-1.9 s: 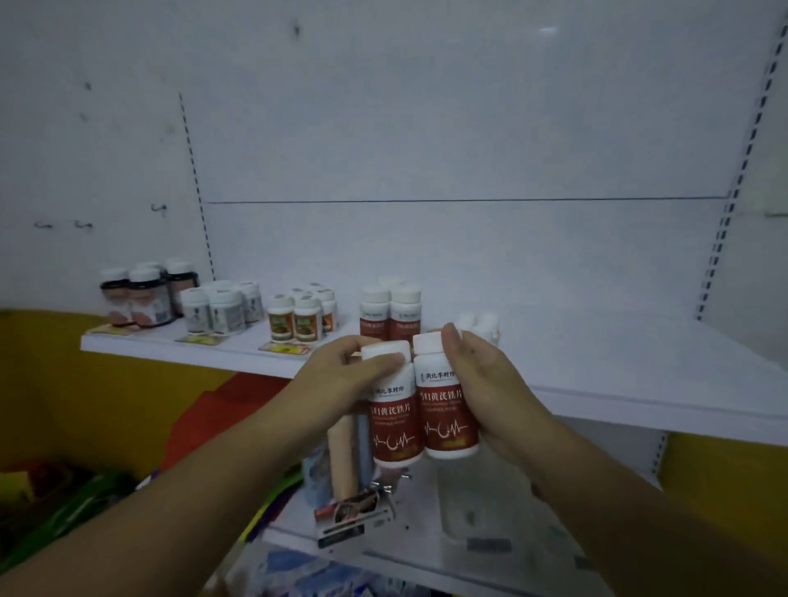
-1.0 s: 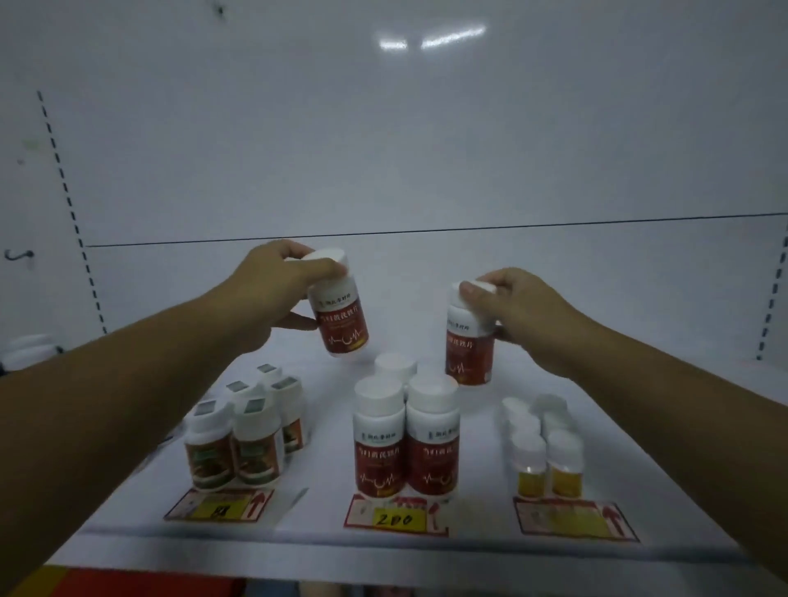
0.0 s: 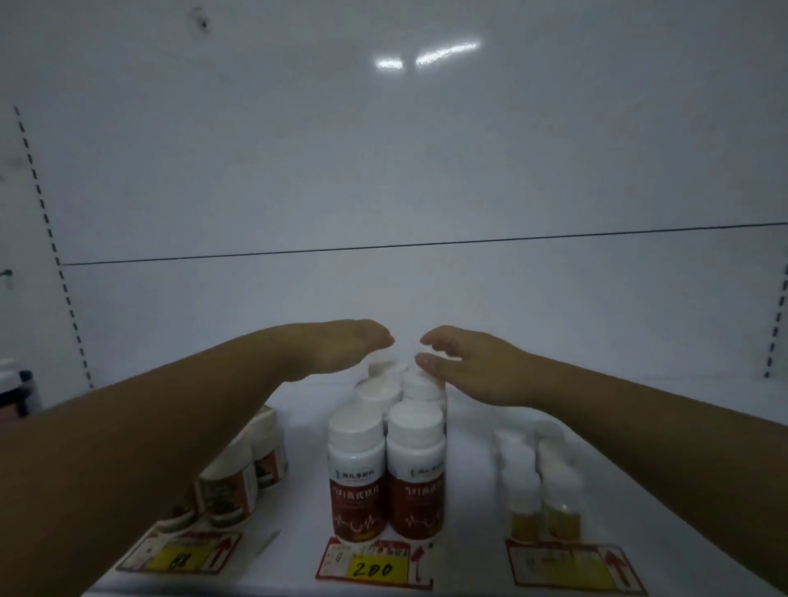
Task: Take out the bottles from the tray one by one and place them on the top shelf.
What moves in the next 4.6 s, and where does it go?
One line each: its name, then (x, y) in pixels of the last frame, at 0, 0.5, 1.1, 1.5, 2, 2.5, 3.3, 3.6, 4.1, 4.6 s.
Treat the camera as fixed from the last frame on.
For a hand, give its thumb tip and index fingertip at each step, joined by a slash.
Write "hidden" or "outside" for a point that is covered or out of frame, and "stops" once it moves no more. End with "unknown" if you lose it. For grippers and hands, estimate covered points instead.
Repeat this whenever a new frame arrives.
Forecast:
white bottle with blue logo: hidden outside outside outside outside outside outside outside outside (78, 324)
left hand: (390, 336)/(393, 332) (463, 368)/(461, 313) outside outside outside outside outside outside outside outside
right hand: (412, 354)/(414, 340) (526, 435)/(521, 365) outside outside outside outside outside outside outside (52, 308)/(85, 293)

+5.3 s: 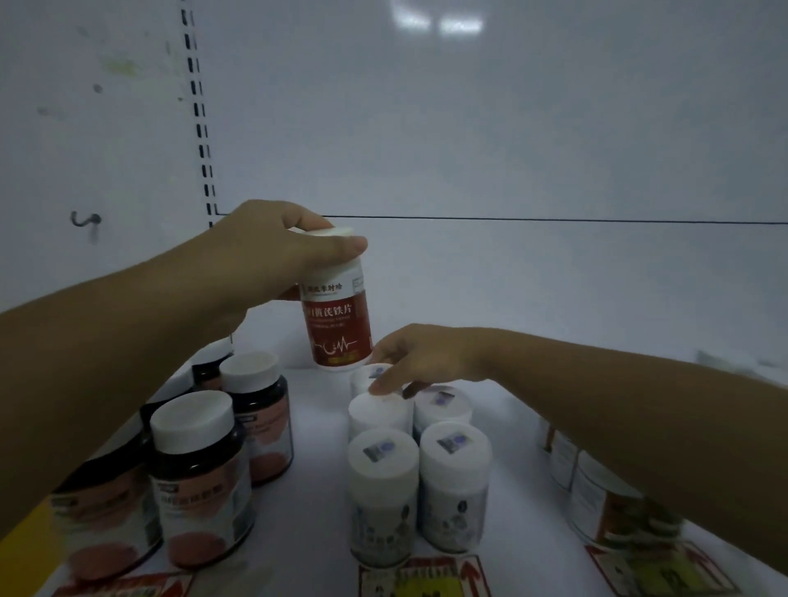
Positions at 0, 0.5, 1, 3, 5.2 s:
red-label white-capped bottle: (335, 298) (659, 278) outside outside (762, 358)
left hand: (359, 236)/(346, 238) (695, 218)/(640, 213) outside outside outside
right hand: (368, 389)/(362, 370) (659, 260)/(632, 227) outside outside (765, 358)/(766, 374)

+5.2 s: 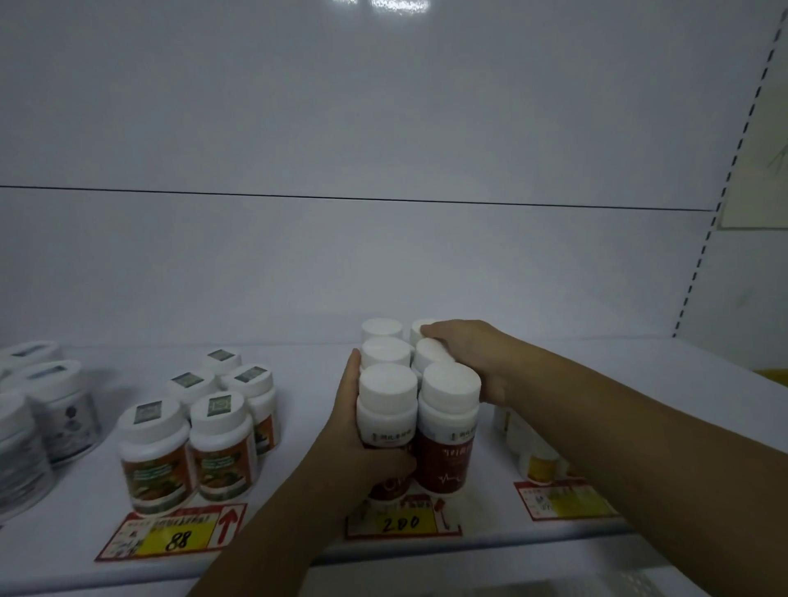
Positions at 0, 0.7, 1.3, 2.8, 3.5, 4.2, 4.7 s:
left hand: (411, 453)/(375, 354) (413, 463)/(387, 356) (420, 433)/(374, 345) (126, 348)/(128, 317) (210, 423)/(198, 359) (172, 408)/(183, 372) (194, 400)/(202, 359)
right hand: (420, 330)/(420, 345) (481, 306)/(447, 328) (440, 346)/(422, 345) (239, 272)/(260, 222) (233, 385)/(214, 379) (239, 379)/(274, 360) (219, 350)/(244, 360)

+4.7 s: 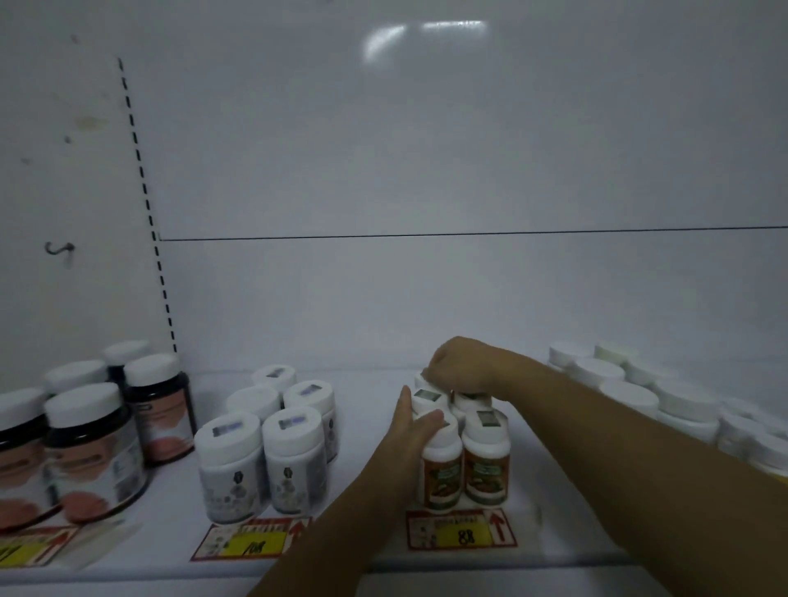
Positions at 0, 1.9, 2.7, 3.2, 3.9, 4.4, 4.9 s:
red and yellow 299 price tag: (27, 548) (27, 548) (27, 548) (27, 548) outside (11, 550) (2, 550)
left hand: (440, 413)/(420, 378) (210, 396)/(212, 354) outside/(45, 374) outside/(55, 375) (3, 457)/(61, 370) (36, 445)/(63, 370) outside/(51, 371)
right hand: (427, 371)/(438, 380) (328, 370)/(330, 349) (164, 375)/(133, 389) (162, 377)/(149, 376) outside/(67, 395) outside/(99, 390) (134, 381)/(103, 393)

